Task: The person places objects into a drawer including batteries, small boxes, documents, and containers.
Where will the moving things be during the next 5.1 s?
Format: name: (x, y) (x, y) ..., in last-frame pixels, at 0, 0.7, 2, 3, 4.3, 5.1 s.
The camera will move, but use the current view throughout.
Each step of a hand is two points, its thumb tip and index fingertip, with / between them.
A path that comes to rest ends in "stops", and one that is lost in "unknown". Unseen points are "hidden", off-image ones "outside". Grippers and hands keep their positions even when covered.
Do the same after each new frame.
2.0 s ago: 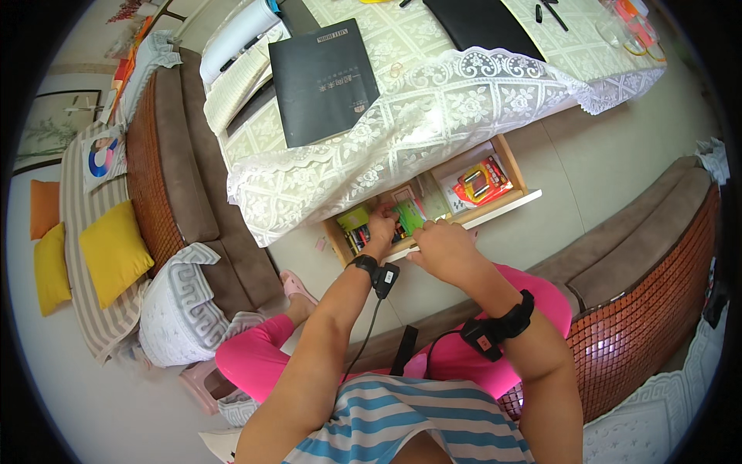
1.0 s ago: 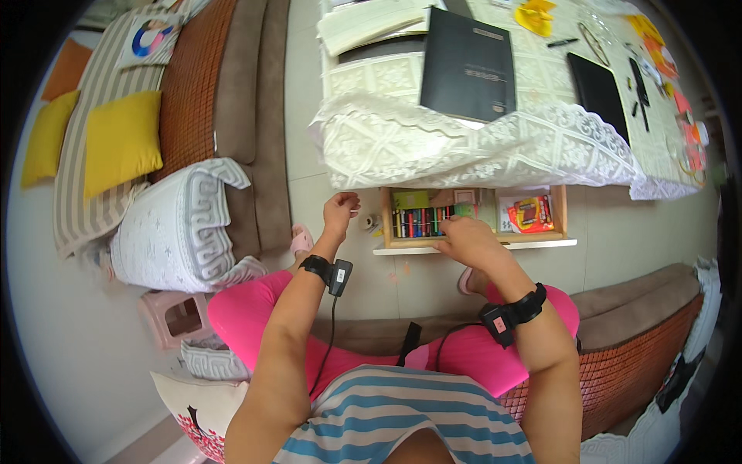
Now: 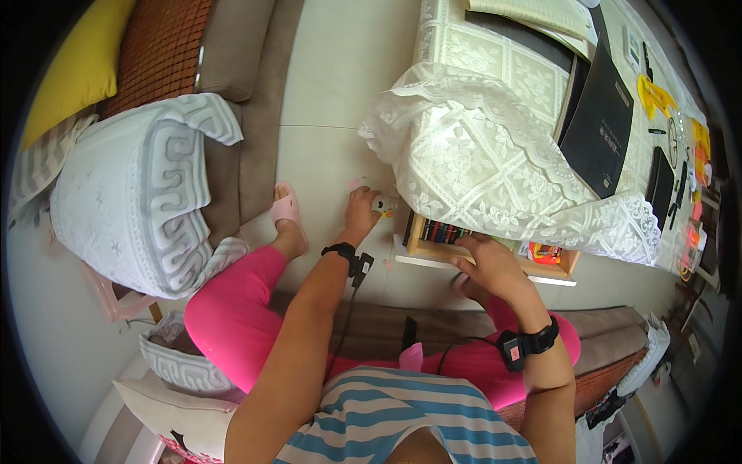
brown roll with white core: (381, 204) (359, 201) (545, 289) (535, 243) (541, 225) (548, 230)
left hand: (376, 213)/(376, 192) (365, 208)/(359, 191) (525, 291)/(541, 260) (461, 294)/(459, 275) (452, 246)/(450, 245) (415, 225)/(419, 220)
right hand: (459, 261)/(464, 245) (473, 268)/(479, 252) (534, 299)/(552, 273) (525, 249)/(542, 233) (534, 230)/(551, 215) (495, 259)/(494, 245)

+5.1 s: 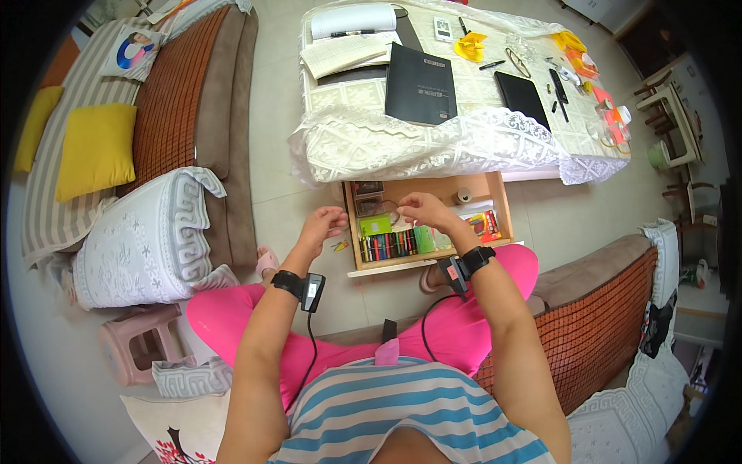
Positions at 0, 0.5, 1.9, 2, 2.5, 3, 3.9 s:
small pink box: hidden hidden hidden (301, 223) (327, 210) (379, 211) (381, 189)
left hand: (337, 211)/(342, 211) (302, 222)/(306, 222) (313, 234)/(312, 234) (312, 232)/(313, 234) (340, 220)/(340, 220) (370, 224)/(367, 222) (344, 233)/(332, 229)
right hand: (401, 210)/(402, 206) (370, 210)/(370, 210) (367, 222)/(367, 220) (363, 221)/(363, 219) (369, 212)/(370, 209) (422, 206)/(420, 200) (414, 226)/(413, 216)

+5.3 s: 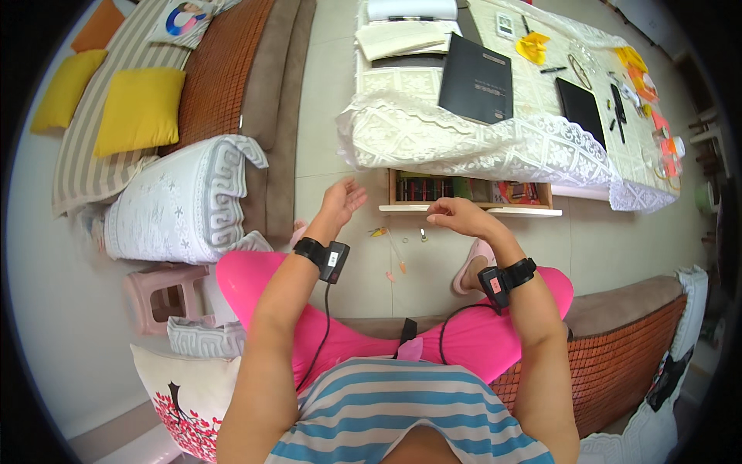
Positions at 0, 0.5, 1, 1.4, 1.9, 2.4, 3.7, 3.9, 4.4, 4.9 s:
wooden drawer with white front: (470, 194) (455, 207) (455, 207) (455, 207) (455, 207) (455, 207) (470, 205) (468, 209) (472, 224) (468, 233)
clear plastic strip with white packet: hidden hidden hidden hidden (402, 214) (397, 217) (490, 211) (492, 213) (505, 219) (494, 221)
left hand: (349, 178)/(353, 179) (308, 162)/(315, 161) (288, 163)/(296, 162) (288, 193)/(293, 193) (290, 184)/(296, 185) (291, 184)/(297, 184) (409, 205)/(407, 201) (416, 212)/(412, 208) (418, 231)/(417, 237) (408, 198)/(414, 204)
right hand: (431, 218)/(433, 215) (398, 230)/(398, 233) (403, 241)/(405, 240) (399, 241)/(403, 241) (392, 220)/(405, 217) (393, 220)/(401, 220) (488, 207)/(487, 213) (495, 209)/(492, 213) (504, 224)/(509, 217) (492, 229)/(499, 219)

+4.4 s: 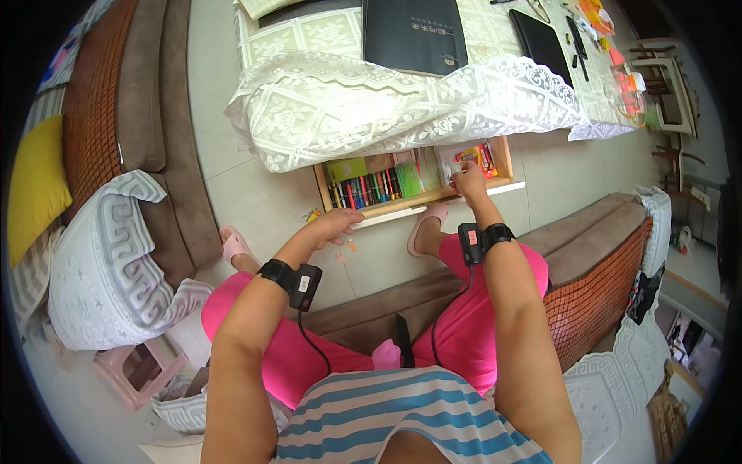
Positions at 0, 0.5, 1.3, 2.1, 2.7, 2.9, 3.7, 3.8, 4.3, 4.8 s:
wooden drawer with white front: (417, 181) (415, 191) (414, 188) (412, 174) (401, 153) (388, 155) stops
clear plastic strip with white packet: (454, 169) (442, 173) (436, 171) hidden hidden hidden hidden hidden hidden hidden
left hand: (362, 215)/(361, 219) (340, 183)/(350, 187) (313, 181)/(322, 182) (298, 180)/(308, 181) (265, 183)/(277, 181) (249, 181)/(261, 177) (221, 196)/(232, 191) (219, 193)/(230, 189) (222, 212)/(230, 210) (227, 208)/(238, 207)
right hand: (455, 176)/(458, 166) (441, 182)/(447, 169) (419, 205)/(422, 200) (385, 213)/(377, 201) (379, 181)/(387, 176) (382, 191)/(387, 191) (374, 208)/(374, 208) (374, 201)/(378, 191) (357, 185)/(357, 175) (375, 197)/(377, 192)

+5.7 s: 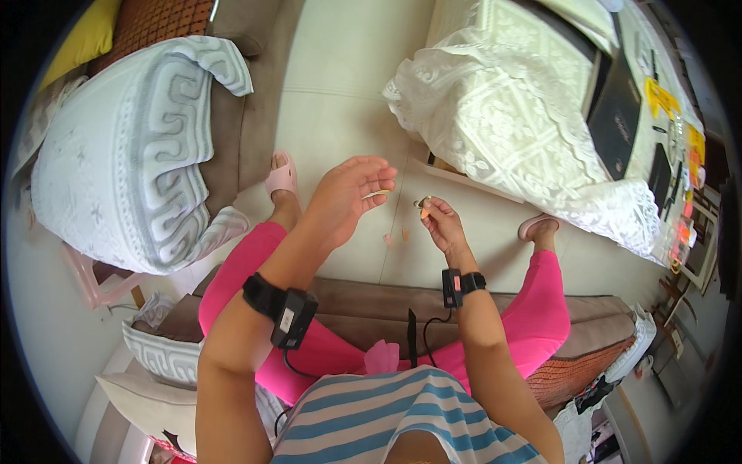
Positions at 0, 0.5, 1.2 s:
small tape roll with orange tag: (425, 206) (449, 225) (439, 255)
left hand: (376, 165)/(383, 166) (442, 229)/(453, 209) (439, 242)/(454, 244)
right hand: (428, 202)/(427, 200) (453, 224)/(453, 212) (479, 275)/(495, 270)

